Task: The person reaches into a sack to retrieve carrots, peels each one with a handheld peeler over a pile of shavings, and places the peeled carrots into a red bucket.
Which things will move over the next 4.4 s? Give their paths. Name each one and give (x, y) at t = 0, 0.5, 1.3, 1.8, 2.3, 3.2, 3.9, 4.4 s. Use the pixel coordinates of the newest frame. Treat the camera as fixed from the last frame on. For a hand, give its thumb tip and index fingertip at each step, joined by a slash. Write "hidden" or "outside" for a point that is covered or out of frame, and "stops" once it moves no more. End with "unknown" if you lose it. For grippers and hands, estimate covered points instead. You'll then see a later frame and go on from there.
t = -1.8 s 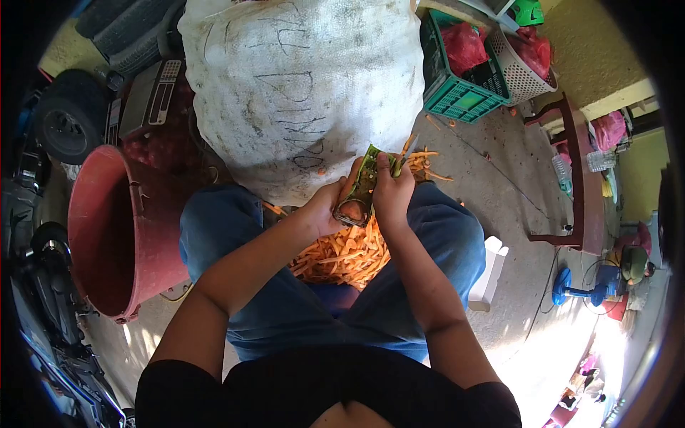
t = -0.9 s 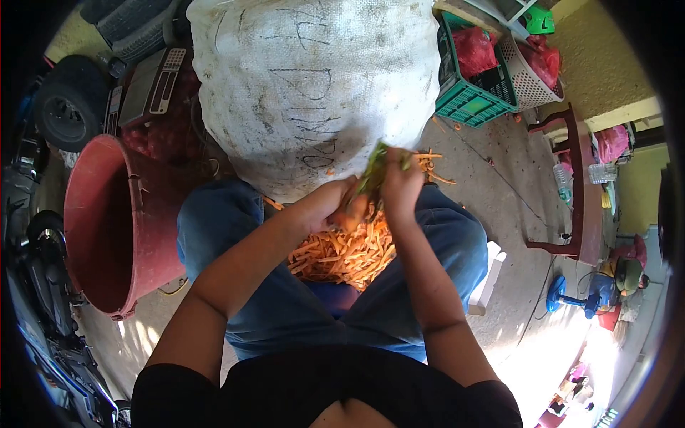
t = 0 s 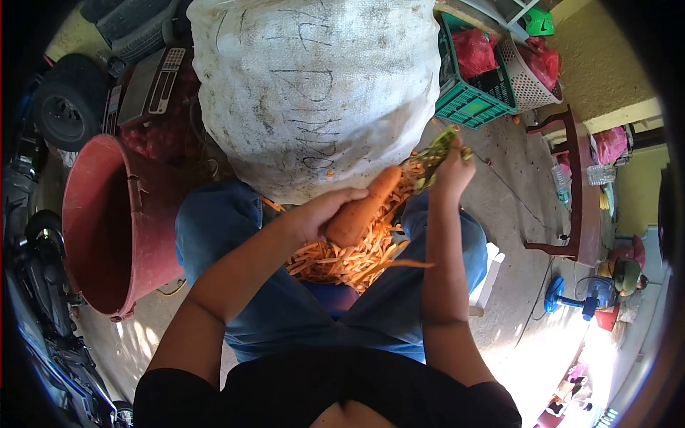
long orange carrot: (362, 208) (363, 223) (357, 205) (363, 226) (347, 211) (361, 212) (356, 205) (363, 220)
green handheld peeler: (430, 159) (433, 155) (426, 157) (433, 153) (368, 175) (435, 153) (427, 157) (438, 151)
small paring knife: (469, 153) (465, 152) (464, 148) (467, 150) (406, 157) (473, 146) stops
left hand: (360, 191)/(371, 207) (361, 200)/(371, 219) (359, 184)/(372, 201) (359, 197)/(373, 211) (349, 178)/(365, 192) (358, 192)/(374, 214) (353, 182)/(369, 201) (360, 193)/(373, 215)
right hand: (456, 139)/(445, 146) (456, 138)/(447, 144) (455, 137)/(443, 143) (456, 139)/(448, 146) (394, 146)/(390, 152) (459, 134)/(447, 144) (455, 134)/(443, 142) (456, 133)/(450, 142)

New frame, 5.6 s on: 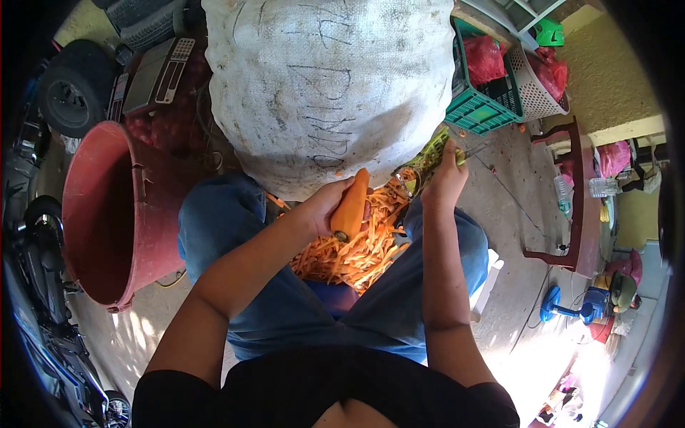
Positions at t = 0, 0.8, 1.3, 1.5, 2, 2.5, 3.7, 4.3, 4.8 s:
long orange carrot: (350, 205) (354, 204) (352, 193) (354, 188) (366, 209) (359, 171) (367, 189) (360, 177) (338, 188)
green handheld peeler: (425, 160) (449, 170) (421, 168) (376, 183) (443, 159) (391, 201) (389, 204) (381, 213) (364, 217)
small paring knife: (468, 154) (484, 164) (458, 158) (421, 158) (477, 157) (397, 169) (411, 153) (382, 181) (364, 193)
left hand: (353, 177)/(373, 194) (361, 178)/(386, 204) (356, 173)/(367, 186) (350, 172)/(367, 182) (372, 191)/(379, 201) (355, 183)/(352, 164) (354, 213)/(361, 186) (352, 198)/(357, 178) (337, 222)/(348, 191)
right hand: (455, 141)/(443, 140) (476, 148)/(460, 148) (451, 145)/(438, 150) (400, 151)/(390, 163) (470, 143)/(457, 145) (388, 173)/(398, 176) (390, 159)/(383, 170) (379, 185)/(387, 179) (352, 196)/(360, 196)

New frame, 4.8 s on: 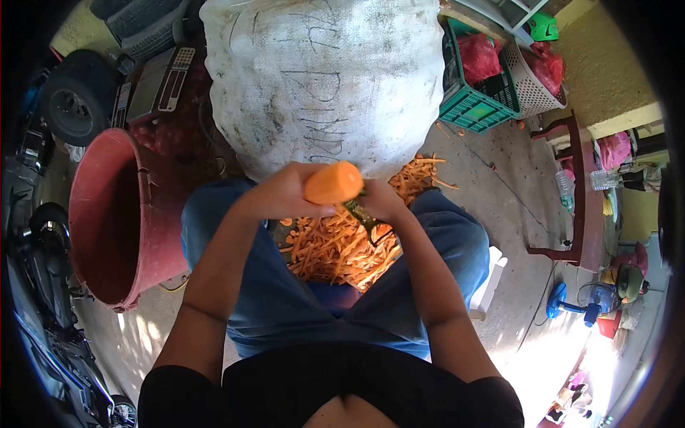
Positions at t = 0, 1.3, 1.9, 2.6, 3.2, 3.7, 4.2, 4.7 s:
short orange carrot: hidden hidden outside outside (276, 145) (369, 202) (362, 218) (360, 209)
green handheld peeler: (362, 215) (368, 216) (358, 206) (357, 204) (363, 211) (398, 178) (417, 161) (382, 174)
small paring knife: (362, 192) (344, 193) (332, 186) (332, 182) (342, 184) (442, 159) (451, 153) (421, 157)
left hand: (331, 216)/(342, 187) (258, 2)/outside (234, 7)/outside outside (250, 122)/(286, 114) (366, 179)/(379, 187) (370, 188)/(382, 207) (357, 179)/(377, 193)
right hand: (350, 194)/(357, 194) (357, 199)/(358, 193) (343, 191)/(348, 186) (342, 187)/(347, 181) (345, 194)/(351, 193) (425, 149)/(412, 155) (440, 140)/(433, 150) (404, 147)/(400, 155)

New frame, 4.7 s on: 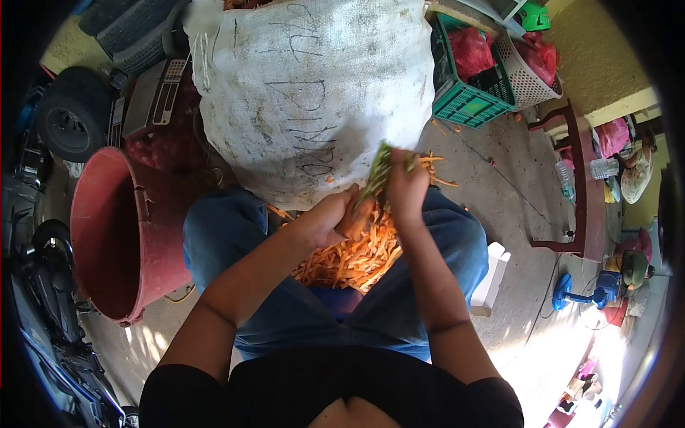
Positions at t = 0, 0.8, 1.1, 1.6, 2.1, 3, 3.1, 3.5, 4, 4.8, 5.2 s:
short orange carrot: (354, 216) (358, 220) (355, 216) (352, 207) (352, 213) (349, 198) (350, 199) (355, 207) (349, 208) (351, 213) (343, 199)
green handheld peeler: (375, 180) (417, 165) (363, 193) (367, 189) (418, 163) (363, 183) (364, 184) (365, 186) (390, 169) (413, 160) (361, 183)
small paring knife: (413, 160) (455, 151) (402, 162) (414, 161) (457, 152) (407, 156) (407, 157) (404, 155) (430, 152) (451, 148) (404, 155)
left hand: (350, 186)/(371, 199) (361, 191)/(377, 208) (353, 184)/(370, 196) (349, 178)/(365, 189) (352, 184)/(370, 207) (338, 180)/(358, 182) (338, 180)/(358, 182) (344, 181)/(364, 189) (347, 184)/(367, 200) (353, 188)/(373, 206) (341, 173)/(355, 178)
right hand: (395, 151)/(392, 159) (441, 140)/(427, 148) (383, 158)/(380, 165) (389, 155)/(383, 166) (442, 140)/(431, 147) (372, 155)/(373, 156) (373, 155)/(375, 157) (376, 155)/(376, 160) (412, 142)/(401, 149) (434, 137)/(425, 142) (380, 152)/(373, 157)

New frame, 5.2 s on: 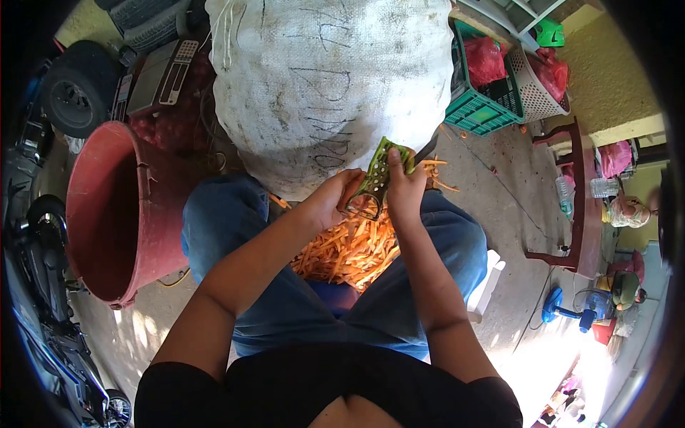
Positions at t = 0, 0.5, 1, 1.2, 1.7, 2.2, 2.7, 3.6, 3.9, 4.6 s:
short orange carrot: (353, 193) (356, 187) (363, 204) (362, 211) (360, 201) (359, 199) (365, 212) (360, 205) (353, 179) (356, 175)
green handheld peeler: (375, 179) (377, 176) (389, 169) (424, 157) (372, 180) (402, 166) (401, 166) (427, 165) (396, 195) (376, 208)
small paring knife: (420, 155) (422, 154) (427, 151) (458, 153) (414, 156) (445, 151) (437, 151) (466, 154) (408, 166) (368, 186)
left hand: (354, 167)/(367, 173) (350, 165)/(370, 170) (359, 179)/(377, 192) (369, 182)/(386, 199) (355, 171)/(377, 182) (362, 172)/(378, 190) (369, 187)/(385, 206) (370, 179)/(378, 197) (359, 193)/(358, 169) (361, 191)/(361, 169)
right hand: (396, 149)/(388, 153) (397, 149)/(391, 152) (407, 144)/(403, 150) (441, 142)/(433, 145) (391, 151)/(386, 156) (425, 141)/(415, 147) (421, 142)/(413, 146) (456, 142)/(446, 144) (401, 168)/(405, 167) (374, 194)/(381, 185)

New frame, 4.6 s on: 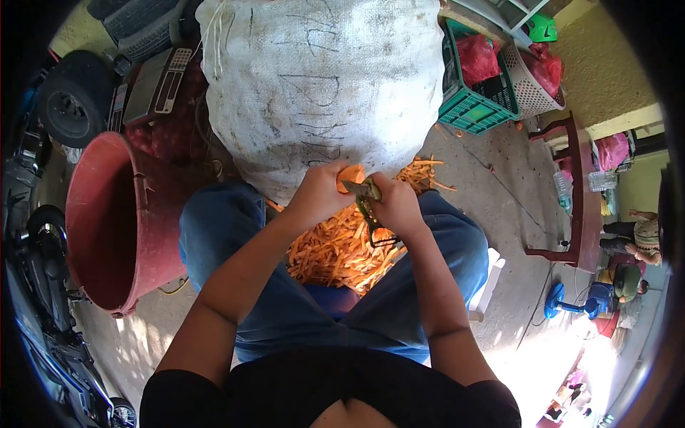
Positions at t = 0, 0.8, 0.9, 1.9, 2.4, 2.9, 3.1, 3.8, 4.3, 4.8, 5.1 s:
short orange carrot: (349, 179) (364, 209) (364, 207) (350, 183) (347, 193) (141, 177) (121, 221) hidden hidden hidden hidden
dirty orange carrot: hidden hidden hidden hidden hidden hidden hidden hidden hidden outside (319, 86)
green handheld peeler: (370, 211) (358, 237) (357, 240) (369, 219) (363, 218) (362, 225) (367, 221) (360, 221) (355, 212) (357, 213) (375, 198)
small paring knife: (362, 189) (352, 166) (351, 163) (364, 187) (362, 186) (348, 197) (355, 193) (338, 197) (329, 197) (332, 198) (375, 178)
left hand: (354, 195)/(353, 173) (382, 223)/(381, 203) (380, 222)/(379, 199) (354, 197)/(350, 179) (348, 207)/(344, 184) (157, 177)/(144, 165) (120, 218)/(111, 206) outside outside outside (257, 85)/(278, 72)
right hand: (368, 197)/(375, 188) (360, 189)/(360, 187) (340, 197)/(335, 189) (365, 194)/(372, 188) (360, 190)/(366, 185) (354, 206)/(360, 198) (361, 200)/(366, 194) (352, 206)/(355, 197) (343, 200)/(346, 192) (346, 201)/(349, 191) (371, 185)/(369, 180)

